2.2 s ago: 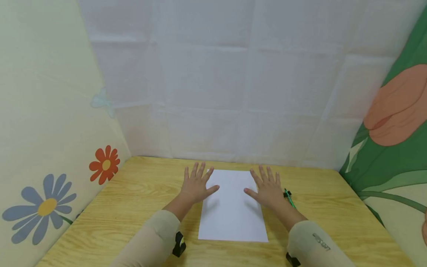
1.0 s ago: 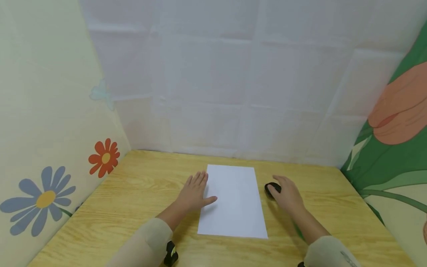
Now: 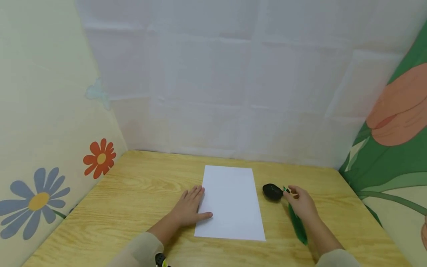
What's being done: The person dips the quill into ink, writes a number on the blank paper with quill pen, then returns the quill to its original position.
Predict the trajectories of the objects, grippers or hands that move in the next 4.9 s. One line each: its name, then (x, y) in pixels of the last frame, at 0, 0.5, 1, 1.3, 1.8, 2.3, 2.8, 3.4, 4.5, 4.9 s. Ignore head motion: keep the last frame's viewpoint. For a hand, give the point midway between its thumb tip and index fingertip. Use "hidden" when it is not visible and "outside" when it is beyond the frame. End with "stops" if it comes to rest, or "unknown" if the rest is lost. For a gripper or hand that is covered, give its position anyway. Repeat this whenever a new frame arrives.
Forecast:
green feather quill pen: (294, 216) (294, 212) (295, 209) (296, 208) (297, 208) (297, 209) (296, 209) (292, 205) (281, 192) (289, 194)

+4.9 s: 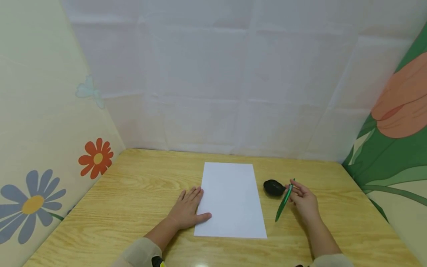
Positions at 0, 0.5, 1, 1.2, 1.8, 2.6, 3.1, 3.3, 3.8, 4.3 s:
green feather quill pen: (285, 200) (298, 185) (307, 175) (308, 176) (310, 180) (311, 184) (310, 185) (309, 183) (305, 181) (302, 180)
right hand: (282, 185) (280, 185) (281, 184) (281, 184) (280, 185) (277, 183) (275, 182) stops

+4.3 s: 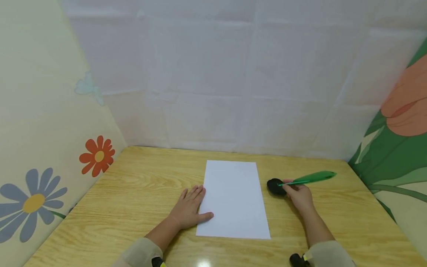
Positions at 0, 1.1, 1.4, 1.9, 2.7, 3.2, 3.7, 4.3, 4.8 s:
green feather quill pen: (307, 179) (311, 180) (304, 179) (290, 177) (270, 171) (265, 168) (261, 167) (259, 167) (258, 166)
right hand: (276, 183) (277, 180) (269, 179) (258, 177) (242, 172) (239, 171) (237, 171) stops

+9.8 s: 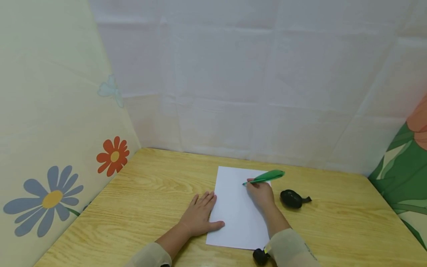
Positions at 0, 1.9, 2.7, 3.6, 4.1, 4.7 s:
right hand: (240, 183) (236, 185) (235, 187) (233, 189) (232, 191) (231, 192)

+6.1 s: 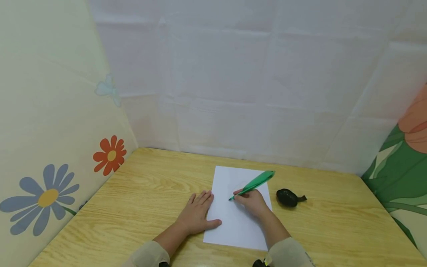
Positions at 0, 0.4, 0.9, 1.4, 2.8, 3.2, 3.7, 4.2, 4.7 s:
green feather quill pen: (252, 185) (252, 186) (252, 187) (252, 189) (254, 193) (255, 194) (257, 196) (258, 197) (260, 198)
right hand: (227, 196) (227, 197) (227, 200) (227, 202) (228, 208) (230, 210) (231, 212) (232, 213) (234, 214)

